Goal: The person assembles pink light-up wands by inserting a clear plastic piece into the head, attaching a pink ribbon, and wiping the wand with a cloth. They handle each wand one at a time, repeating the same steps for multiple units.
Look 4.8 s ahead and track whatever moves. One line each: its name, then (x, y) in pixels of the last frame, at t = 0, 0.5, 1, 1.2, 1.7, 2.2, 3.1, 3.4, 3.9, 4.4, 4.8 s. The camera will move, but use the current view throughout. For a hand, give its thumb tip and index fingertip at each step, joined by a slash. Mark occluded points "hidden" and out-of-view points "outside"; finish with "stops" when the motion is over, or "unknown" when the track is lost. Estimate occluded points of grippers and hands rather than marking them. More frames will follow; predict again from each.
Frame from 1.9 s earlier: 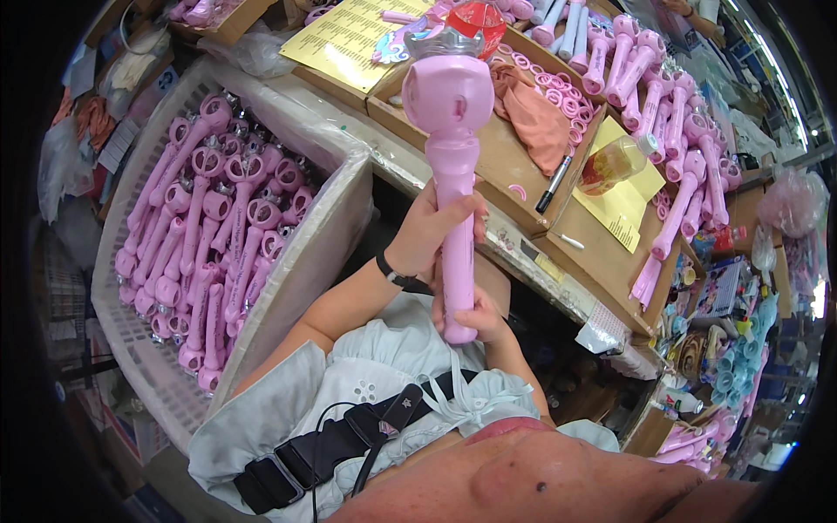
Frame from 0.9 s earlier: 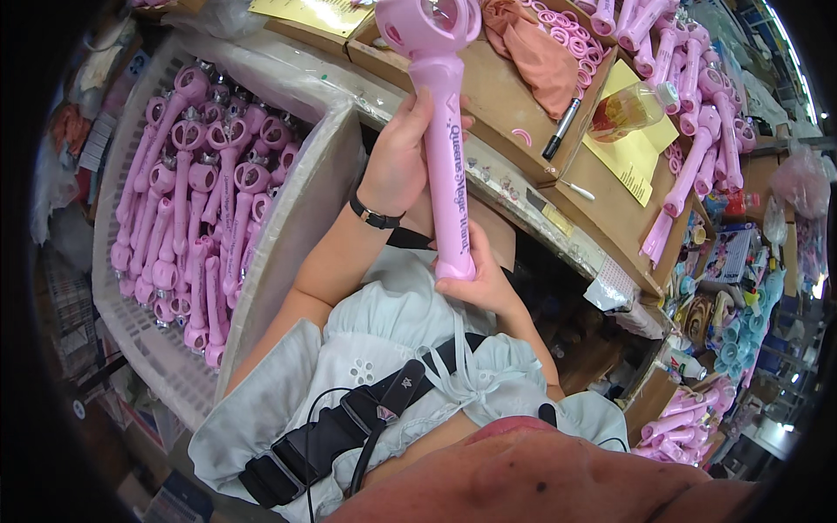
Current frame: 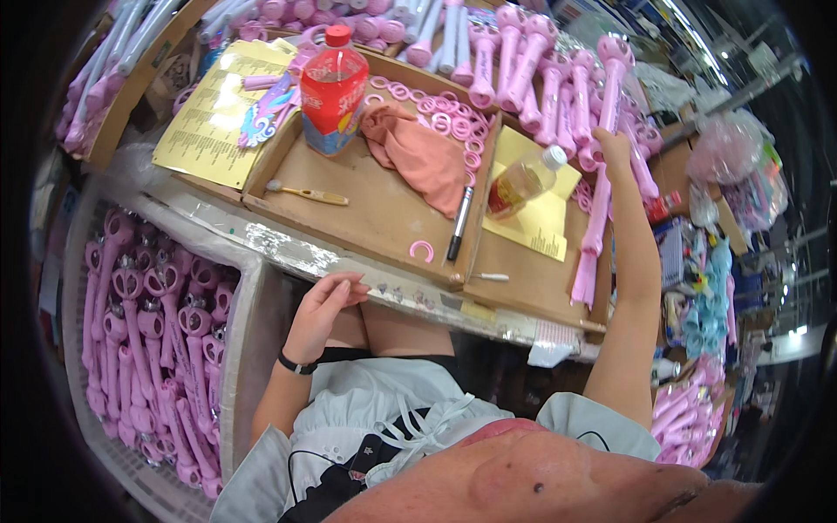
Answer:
pink wand with silver crown: hidden hidden hidden hidden hidden hidden (208, 423) (258, 345) (290, 281) (313, 257) (367, 247)
salmon-orange cloth: (421, 157) (421, 157) (421, 157) (421, 157) (421, 157) (421, 157) (421, 157) (421, 157) (421, 157) (387, 170) (354, 262)
left hand: (343, 284)/(358, 277) (318, 357)/(331, 357) (219, 402)/(212, 404) (257, 411)/(234, 394) (238, 415)/(217, 391) (231, 426)/(209, 410) unknown
right hand: (594, 129)/(598, 132) (574, 95)/(592, 91) (618, 144)/(624, 142) (641, 173)/(645, 175) (510, 182)/(506, 169) (453, 247)/(448, 239) (312, 343)/(292, 310) (332, 379)/(334, 354) (362, 324)/(355, 299) (412, 180)/(405, 176) (354, 245)/(357, 219)

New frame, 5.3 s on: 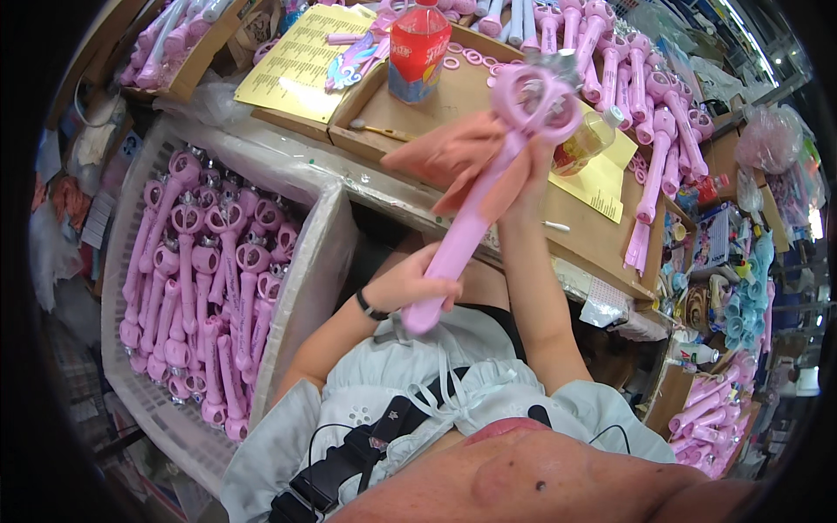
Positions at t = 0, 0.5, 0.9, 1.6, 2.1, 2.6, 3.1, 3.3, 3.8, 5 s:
pink wand with silver crown: (487, 194) (497, 166) (379, 174) (337, 202) (332, 210) (335, 208) (381, 232) (414, 237) (423, 236) (424, 263)
salmon-orange cloth: (451, 154) (443, 201) (433, 230) (421, 300) (419, 310) (452, 284) (471, 203) (487, 174) (473, 147) (498, 247)
left hand: (447, 274)/(462, 259) (377, 240)/(405, 222) (370, 190)/(371, 162) (256, 178)/(308, 141) (250, 188)/(303, 148) (261, 182)/(304, 153) (396, 217)/(387, 186) (431, 255)/(401, 202) (431, 259)/(407, 207) (417, 271)/(433, 222)
right hand: (550, 138)/(507, 111) (453, 188)/(436, 177) (404, 274)/(411, 261) (445, 283)/(428, 251) (454, 267)/(420, 290) (436, 289)/(426, 287) (436, 258)/(429, 244) (433, 204)/(433, 184) (452, 177)/(454, 158) (520, 177)/(454, 159)

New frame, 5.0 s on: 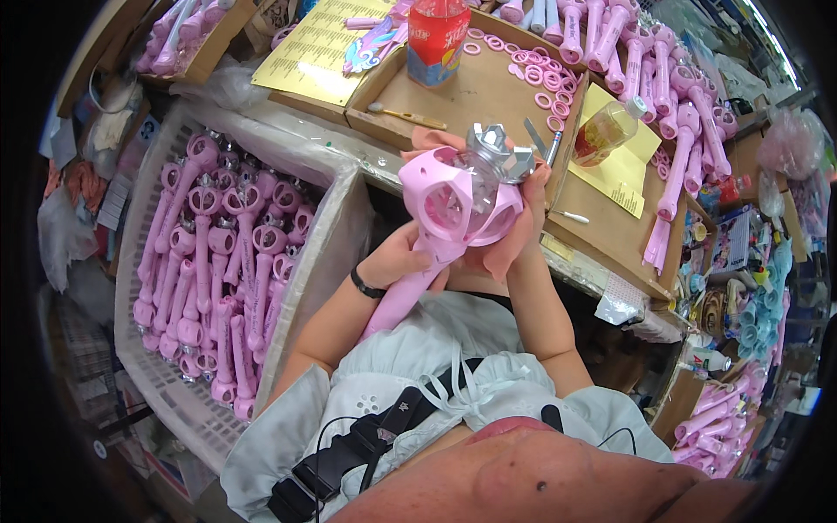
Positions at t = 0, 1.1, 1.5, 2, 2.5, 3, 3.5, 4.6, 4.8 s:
pink wand with silver crown: (437, 248) (433, 235) (400, 225) (391, 228) (395, 227) (411, 226) (430, 234) stops
salmon-orange cloth: (513, 235) (498, 218) (477, 193) (481, 126) stops
thin metal blade: hidden hidden hidden (534, 234) (534, 234) (536, 235) (574, 263) (513, 193) (513, 195)
left hand: (429, 256)/(449, 207) (428, 224)/(446, 195) (369, 184)/(432, 189) (368, 181)/(422, 186) (374, 178)/(452, 194) (406, 166)/(465, 194) (434, 176)/(504, 214) stops
right hand: (537, 164)/(471, 143) (529, 177)/(488, 150) (498, 163)/(476, 176) (565, 197)/(571, 185) (590, 215)/(594, 215) (553, 245)/(559, 238) (563, 250)/(566, 243) (526, 191)/(536, 190) (525, 191)/(534, 190)

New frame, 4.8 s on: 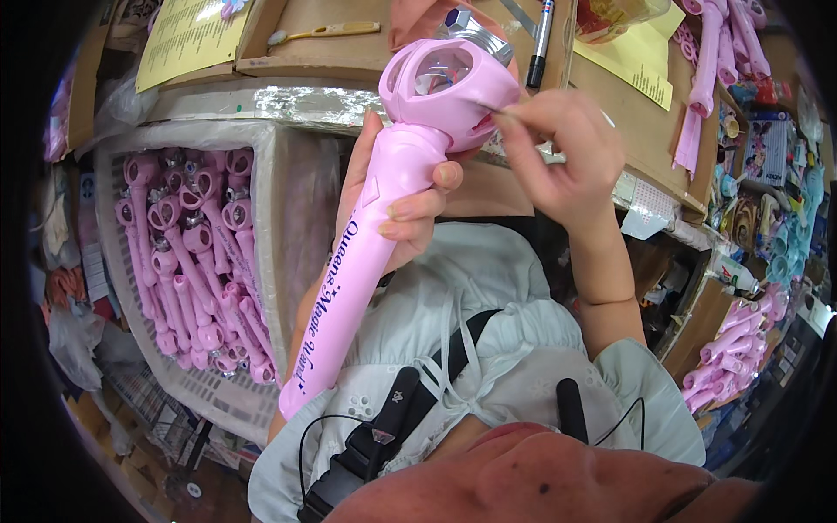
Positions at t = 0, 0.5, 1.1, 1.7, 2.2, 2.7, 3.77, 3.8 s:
thin metal blade: (494, 110) (507, 74) (502, 85) (490, 90) (511, 75) (481, 111) (513, 116) (513, 116)
left hand: (368, 112)/(475, 142) (370, 114)/(462, 138) (374, 115)/(462, 137) (372, 113)/(465, 137) (373, 113)/(457, 132) (372, 116)/(454, 130) stops
right hand: (514, 107)/(528, 106) (514, 98)/(529, 100) (512, 102)/(527, 104) (510, 103)/(527, 104) (512, 103)/(528, 104) (516, 113)/(530, 114) (537, 129)/(548, 125) (535, 130)/(547, 126)

